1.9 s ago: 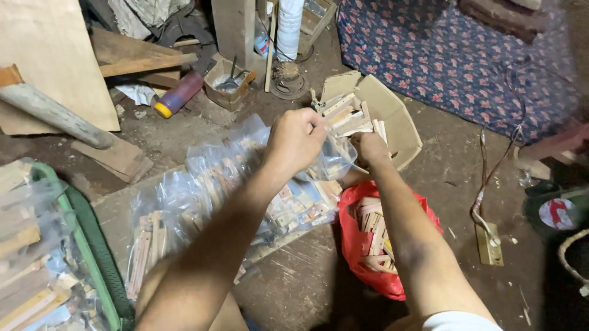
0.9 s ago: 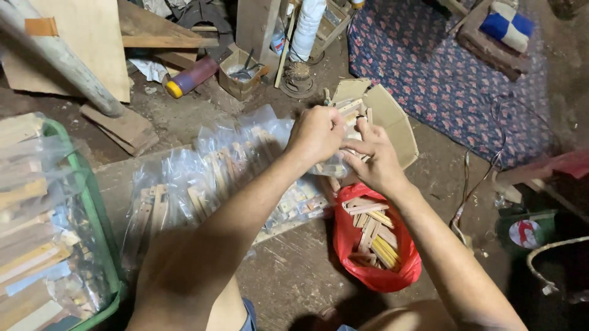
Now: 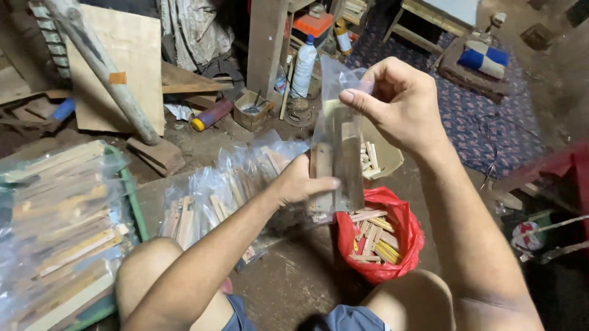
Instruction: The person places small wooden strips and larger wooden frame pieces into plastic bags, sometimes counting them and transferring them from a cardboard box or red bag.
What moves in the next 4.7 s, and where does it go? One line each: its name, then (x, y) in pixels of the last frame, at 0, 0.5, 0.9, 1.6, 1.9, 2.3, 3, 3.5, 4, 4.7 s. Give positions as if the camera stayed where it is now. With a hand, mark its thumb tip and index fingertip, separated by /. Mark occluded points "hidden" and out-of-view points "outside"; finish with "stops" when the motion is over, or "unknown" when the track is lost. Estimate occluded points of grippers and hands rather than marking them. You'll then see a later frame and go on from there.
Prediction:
clear plastic bag of wooden pieces: (337, 147) (273, 148) (211, 154) (186, 158) (194, 156) (215, 169) (27, 232) outside (58, 248) (75, 248)
left hand: (335, 186)/(337, 167) (276, 152)/(265, 132) (229, 132)/(241, 123) (149, 120)/(200, 92) (148, 115)/(201, 84) (212, 132)/(193, 96) outside (28, 216)/(36, 207) (129, 211)/(117, 199) (231, 153)/(232, 157)
right hand: (346, 97)/(362, 96) (287, 170)/(294, 181) (242, 202)/(262, 177) (258, 197)/(239, 206) (268, 194)/(240, 204) (251, 189)/(239, 187) (110, 211)/(128, 219) (40, 187)/(39, 208) (111, 186)/(131, 195) (281, 174)/(285, 171)

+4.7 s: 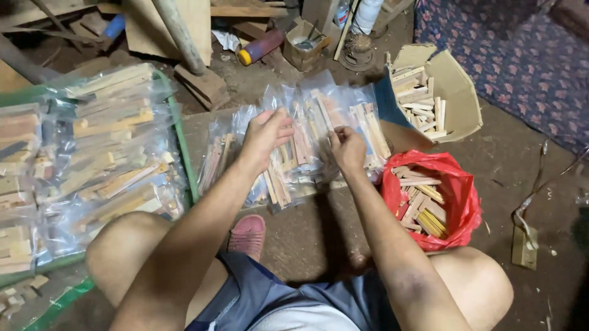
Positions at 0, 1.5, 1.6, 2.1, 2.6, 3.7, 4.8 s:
clear plastic bag of wooden pieces: (322, 127) (375, 133) (382, 130) (376, 168) (382, 174) (388, 182) (380, 196)
left hand: (283, 108)/(282, 112) (358, 133)/(355, 131) (360, 131)/(358, 128) (365, 153)/(363, 147) (364, 163)/(362, 154) (382, 165)/(376, 170) (377, 186)/(365, 191)
right hand: (331, 135)/(335, 133) (351, 179)/(352, 182) (356, 181)/(355, 183) (439, 151)/(438, 149) (437, 169)/(442, 135) (412, 170)/(410, 166) (441, 183)/(437, 185)

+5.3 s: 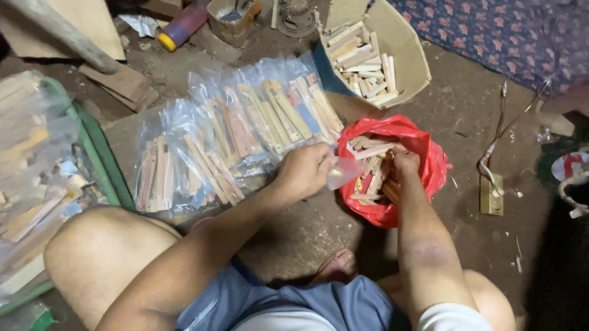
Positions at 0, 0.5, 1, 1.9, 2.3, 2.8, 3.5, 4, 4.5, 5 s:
clear plastic bag of wooden pieces: (342, 172) (365, 108) (342, 118) (326, 112) (333, 104) (324, 114) (316, 112) (308, 95) (311, 82) (309, 89)
long wooden strip: hidden (389, 165) (458, 81) hidden hidden hidden hidden hidden hidden hidden
long wooden strip: hidden hidden hidden hidden (362, 159) (438, 87) (330, 86) hidden hidden hidden
left hand: (333, 160)/(331, 164) (349, 99)/(354, 98) (331, 87)/(329, 94) (317, 81)/(318, 83) (324, 75)/(326, 80) (320, 78)/(318, 85) (311, 76)/(313, 77) (297, 66)/(298, 67) (298, 63)/(300, 64) (300, 58)/(303, 59)
right hand: (393, 151)/(391, 160) (385, 156)/(394, 166) (505, 82)/(509, 79) (408, 123)/(405, 130) (361, 156)/(363, 166) (490, 98)/(490, 93) (338, 99)/(327, 91) (369, 38)/(370, 40) (363, 56)/(367, 59) (373, 50)/(379, 47)

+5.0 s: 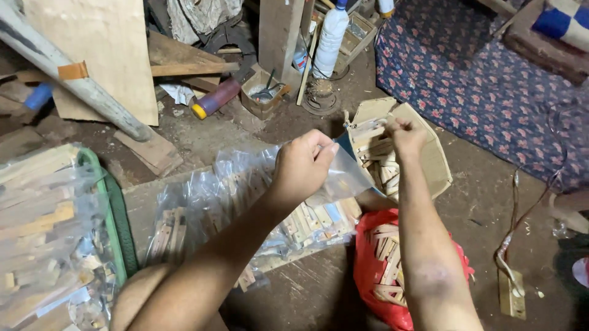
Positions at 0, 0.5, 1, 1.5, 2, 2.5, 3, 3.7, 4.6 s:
clear plastic bag of wooden pieces: (339, 179) (324, 231) (330, 226) (365, 182) (353, 191) (325, 221) (309, 244) hidden hidden
short wooden strip: (387, 125) (354, 178) hidden hidden hidden hidden hidden hidden hidden
short wooden strip: hidden hidden hidden (392, 140) (388, 149) (356, 178) hidden hidden hidden
left hand: (331, 150)/(333, 149) (335, 153)/(335, 154) (324, 156)/(324, 156) (332, 160)/(336, 160) (329, 158)/(332, 159) (331, 161)/(332, 162) (329, 160)/(332, 161) outside/(357, 302) (141, 289)/(134, 264)
right hand: (392, 126)/(397, 122) (358, 177)/(365, 174) (447, 121)/(453, 117) (385, 146)/(391, 152) (381, 149)/(389, 147) (374, 184)/(384, 167) (339, 214)/(345, 184) (439, 278)/(435, 263) (182, 282)/(186, 249)

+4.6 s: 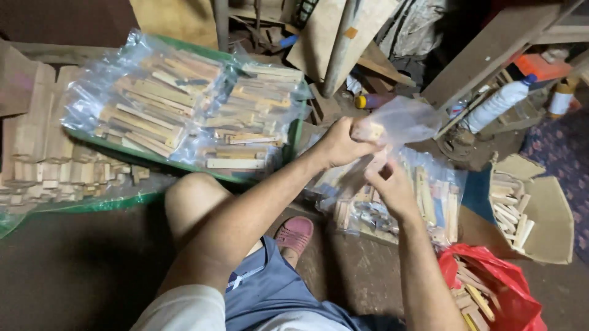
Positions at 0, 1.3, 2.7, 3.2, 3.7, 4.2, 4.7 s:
clear plastic bag of wooden pieces: (382, 133) (274, 75) (281, 87) stops
clear plastic bag of wooden pieces: hidden hidden (354, 195) (397, 215) (405, 238) (398, 238) (466, 186)
left hand: (378, 151)/(375, 139) (244, 79)/(237, 71) (371, 171)/(372, 172) (423, 206)/(419, 201) (416, 237)/(410, 232) (394, 233)/(391, 217) (493, 156)/(493, 161)
right hand: (366, 175)/(371, 161) (302, 73)/(309, 79) (411, 206)/(408, 207) (433, 188)/(431, 206) (417, 227)/(415, 228) (421, 233)/(418, 237) (447, 220)/(483, 191)

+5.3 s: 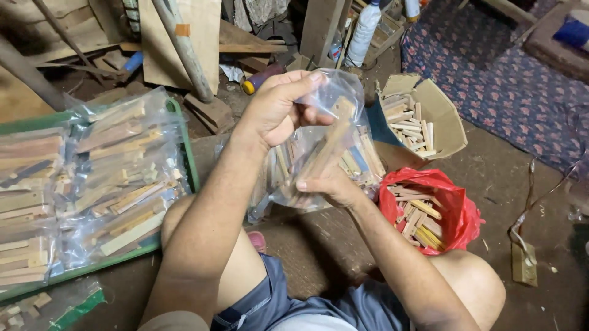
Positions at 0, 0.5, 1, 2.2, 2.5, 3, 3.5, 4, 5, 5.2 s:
clear plastic bag of wooden pieces: (324, 143) (327, 144) (374, 141) (355, 167) (346, 186) (346, 201) (350, 204) (375, 163) (371, 138) (367, 136)
left hand: (315, 76)/(318, 82) (303, 91)/(304, 93) (343, 131)/(323, 117) (337, 175)/(338, 170) (352, 172)/(350, 176) (345, 189)/(347, 192) (339, 196)/(339, 200) (377, 132)/(384, 135) (368, 110)/(365, 115) (367, 108)/(365, 114)
right hand: (297, 191)/(297, 184) (329, 171)/(337, 161) (368, 146)/(371, 141) (384, 143)/(385, 139) (358, 182)/(361, 177) (357, 204)/(356, 187) (356, 205)/(359, 199) (400, 141)/(404, 133) (389, 219)/(384, 224) (377, 229)/(381, 223)

